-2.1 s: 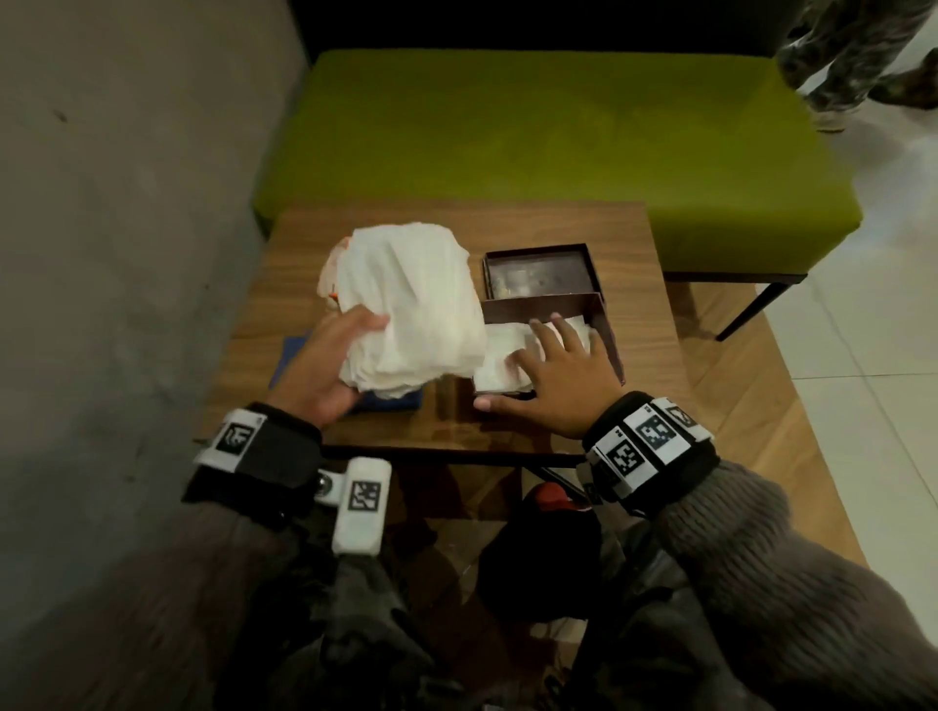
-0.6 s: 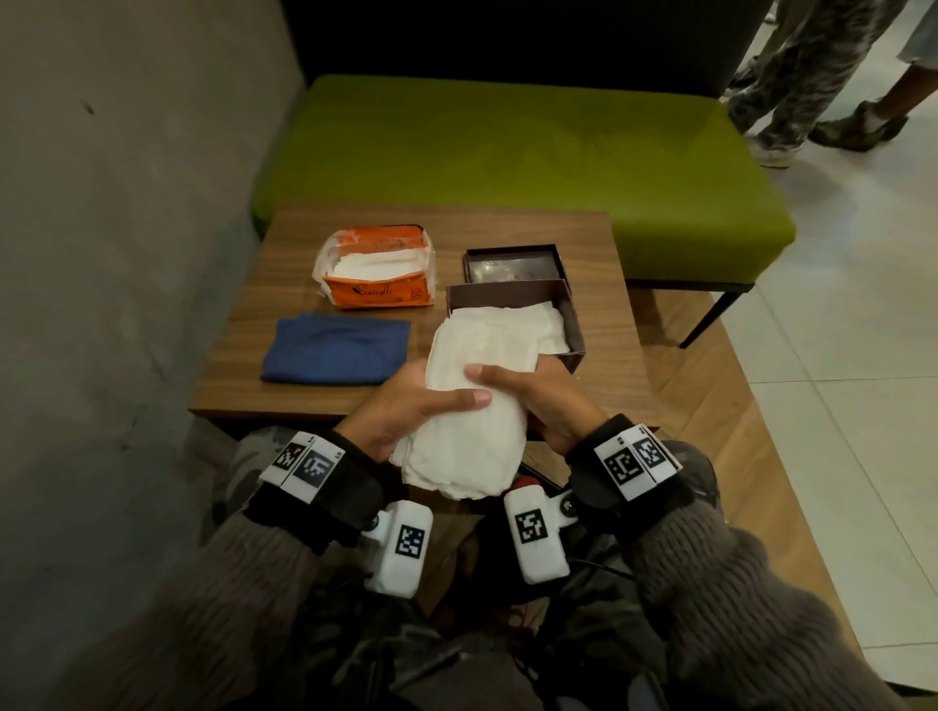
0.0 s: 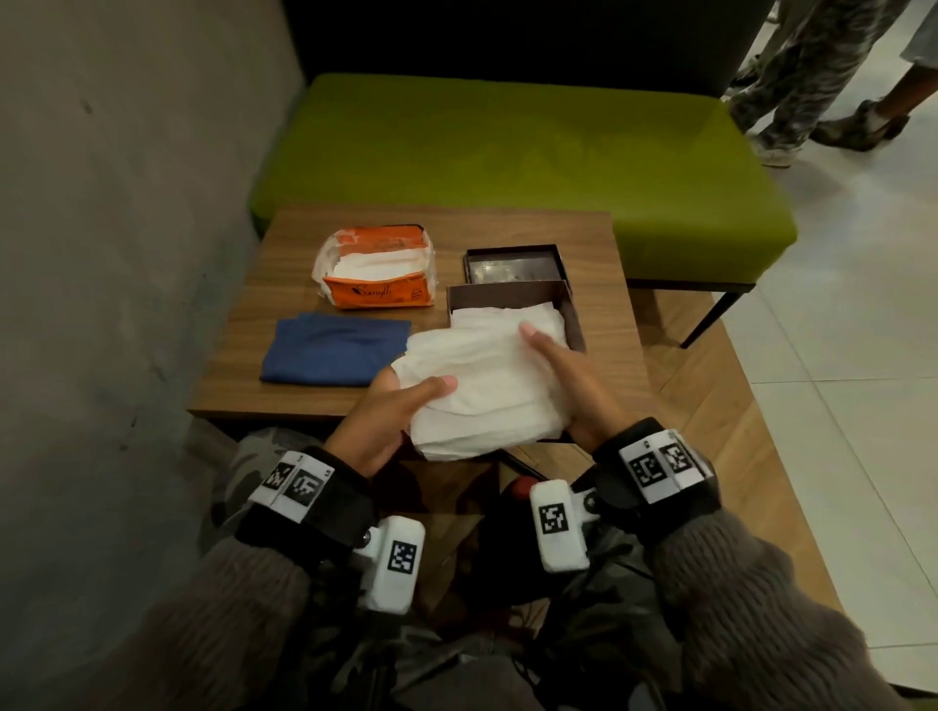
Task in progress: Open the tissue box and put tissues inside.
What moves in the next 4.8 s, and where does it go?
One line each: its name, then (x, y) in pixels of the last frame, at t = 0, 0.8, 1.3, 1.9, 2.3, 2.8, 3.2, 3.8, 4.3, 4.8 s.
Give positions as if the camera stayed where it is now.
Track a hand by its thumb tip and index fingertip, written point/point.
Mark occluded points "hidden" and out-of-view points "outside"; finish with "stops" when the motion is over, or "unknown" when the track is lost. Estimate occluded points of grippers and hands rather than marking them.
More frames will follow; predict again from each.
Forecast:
thick stack of white tissues: (481, 390) (515, 276) (511, 316) (498, 316) (510, 313) stops
stack of white tissues: (378, 265) (378, 265) (378, 265) (378, 265) (378, 265) (397, 258) (400, 223) (400, 294) (487, 394) (471, 416)
orange plastic tissue wrapper: (375, 268) (375, 268) (375, 268) (375, 268) (375, 268) (375, 268) (409, 255) (389, 254) stops
left hand: (452, 379)/(450, 352) (466, 293)/(457, 278) (479, 306)/(466, 280) (460, 292)/(455, 283) (381, 302)/(382, 267) (395, 288)/(391, 264) (382, 233)/(394, 211) (393, 303)/(407, 289) (473, 341)/(487, 335) (493, 392)/(497, 374)
right hand: (518, 326)/(502, 335) (557, 287)/(565, 284) (541, 317)/(555, 271) (531, 313)/(539, 285) (454, 379)/(466, 330) (459, 371)/(464, 332) (457, 378)/(466, 332) (480, 309)/(480, 293) (488, 326)/(471, 338) (487, 352)/(489, 338)

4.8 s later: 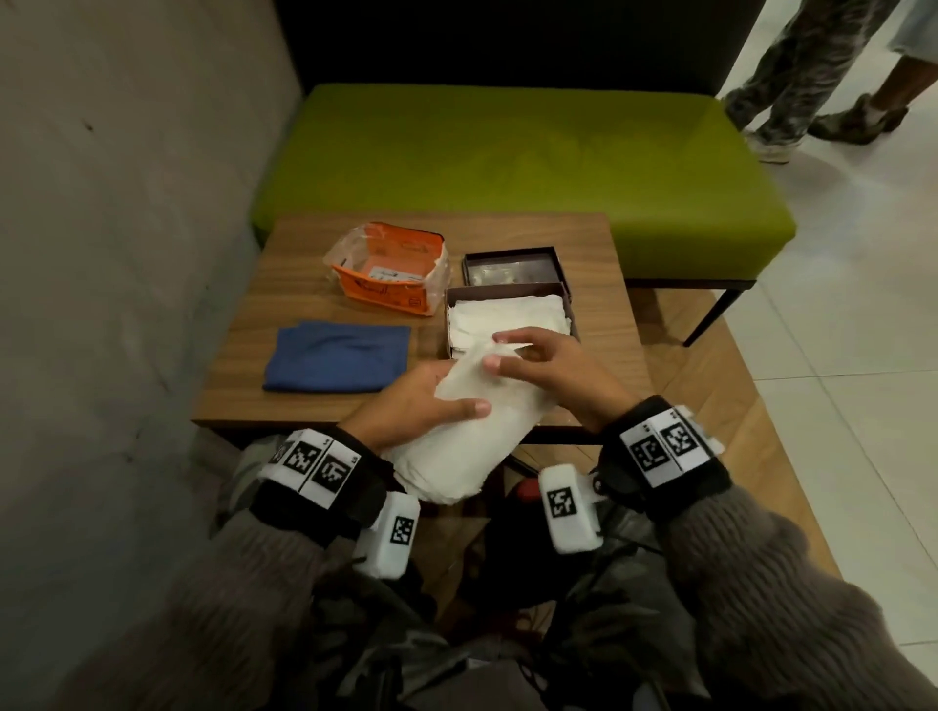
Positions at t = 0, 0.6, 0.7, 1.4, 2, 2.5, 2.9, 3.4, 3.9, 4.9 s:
stack of white tissues: (469, 421) (485, 370) (490, 372) (509, 315) (524, 310) (524, 310) (524, 310) (524, 310) hidden hidden
dark brown tissue box lid: (513, 270) (513, 270) (513, 270) (513, 270) (513, 270) (515, 272) (511, 189) (495, 299) (506, 331) (513, 317)
left hand: (492, 396)/(496, 378) (445, 344)/(448, 332) (450, 344)/(449, 329) (472, 309)/(470, 283) (450, 274)/(464, 270) (482, 304)/(491, 314) (485, 206)/(472, 189) (425, 250)/(433, 271) (455, 280)/(456, 286) (514, 295)/(513, 264)
right hand: (485, 357)/(487, 342) (518, 359)/(511, 337) (520, 373)/(508, 343) (551, 322)/(563, 277) (508, 340)/(498, 324) (529, 344)/(516, 330) (515, 345)/(504, 327) (595, 302)/(567, 298) (563, 300)/(575, 296) (511, 303)/(519, 272)

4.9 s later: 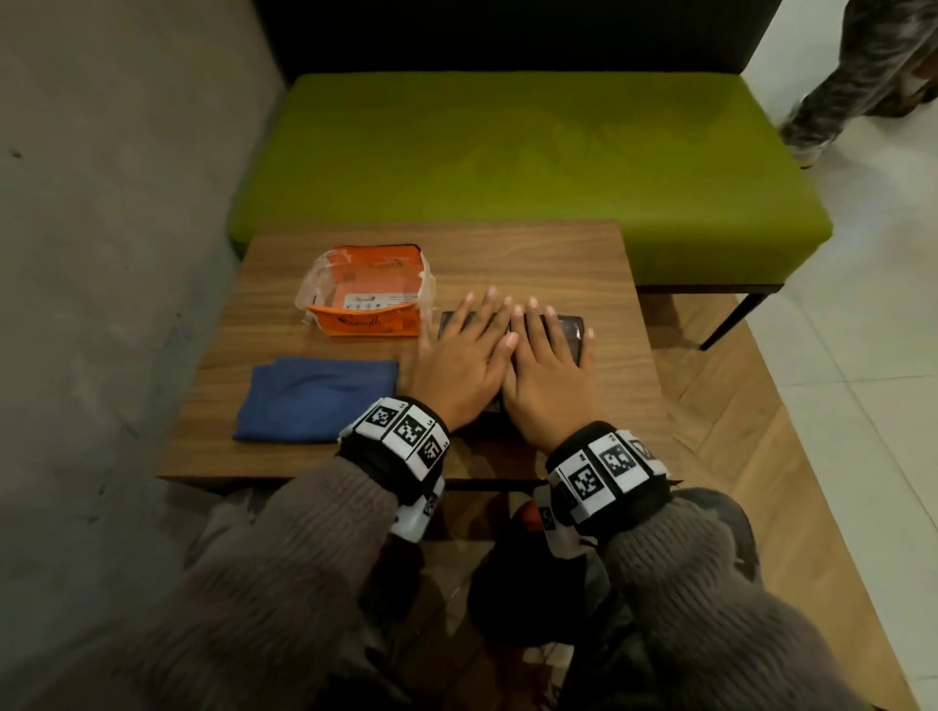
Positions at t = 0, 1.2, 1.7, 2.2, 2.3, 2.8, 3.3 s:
brown woven tissue box: (509, 372) (503, 375) (504, 376) (504, 376) (504, 376) (501, 376) (495, 321)
single white tissue: hidden (501, 359) (513, 360) (516, 359) (510, 357) (499, 355) (493, 296)
left hand: (510, 337)/(510, 297) (447, 390)/(418, 405) (510, 356)/(507, 341) (510, 352)/(506, 350) (506, 347)/(502, 341) (452, 404)/(443, 385) (449, 346)/(459, 341)
right hand: (507, 348)/(517, 305) (511, 415)/(572, 339) (467, 385)/(539, 305) (467, 386)/(539, 307) (467, 386)/(541, 307) (528, 406)/(554, 368) (528, 351)/(533, 334)

